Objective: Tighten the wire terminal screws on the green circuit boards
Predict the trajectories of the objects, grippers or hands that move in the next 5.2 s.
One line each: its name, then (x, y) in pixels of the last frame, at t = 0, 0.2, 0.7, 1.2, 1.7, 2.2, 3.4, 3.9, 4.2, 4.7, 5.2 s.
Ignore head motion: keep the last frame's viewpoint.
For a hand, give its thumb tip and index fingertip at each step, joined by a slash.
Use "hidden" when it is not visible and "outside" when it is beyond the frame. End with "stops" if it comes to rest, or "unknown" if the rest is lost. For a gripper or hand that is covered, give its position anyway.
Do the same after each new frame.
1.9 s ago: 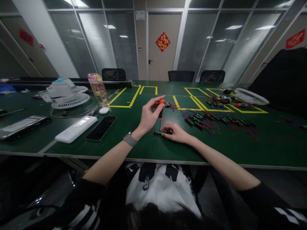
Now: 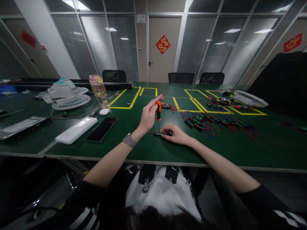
left hand: (157, 104)/(164, 95) (164, 106)/(166, 98) (159, 104)/(165, 97) (160, 104)/(166, 99) (162, 105)/(167, 99) (165, 107)/(167, 101) (161, 105)/(166, 97) (161, 105)/(165, 96) (161, 105)/(167, 99) stops

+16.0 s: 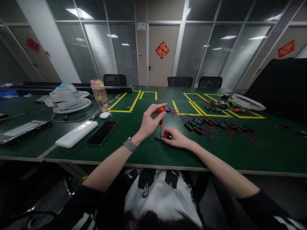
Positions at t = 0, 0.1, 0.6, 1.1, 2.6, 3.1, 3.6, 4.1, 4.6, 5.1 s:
left hand: (165, 113)/(167, 104) (165, 112)/(168, 105) (163, 111)/(169, 104) (162, 110)/(167, 103) (161, 109)/(166, 104) (160, 109)/(167, 102) (162, 110)/(167, 101) (164, 112)/(167, 104) (164, 112)/(167, 105) (162, 110)/(168, 103)

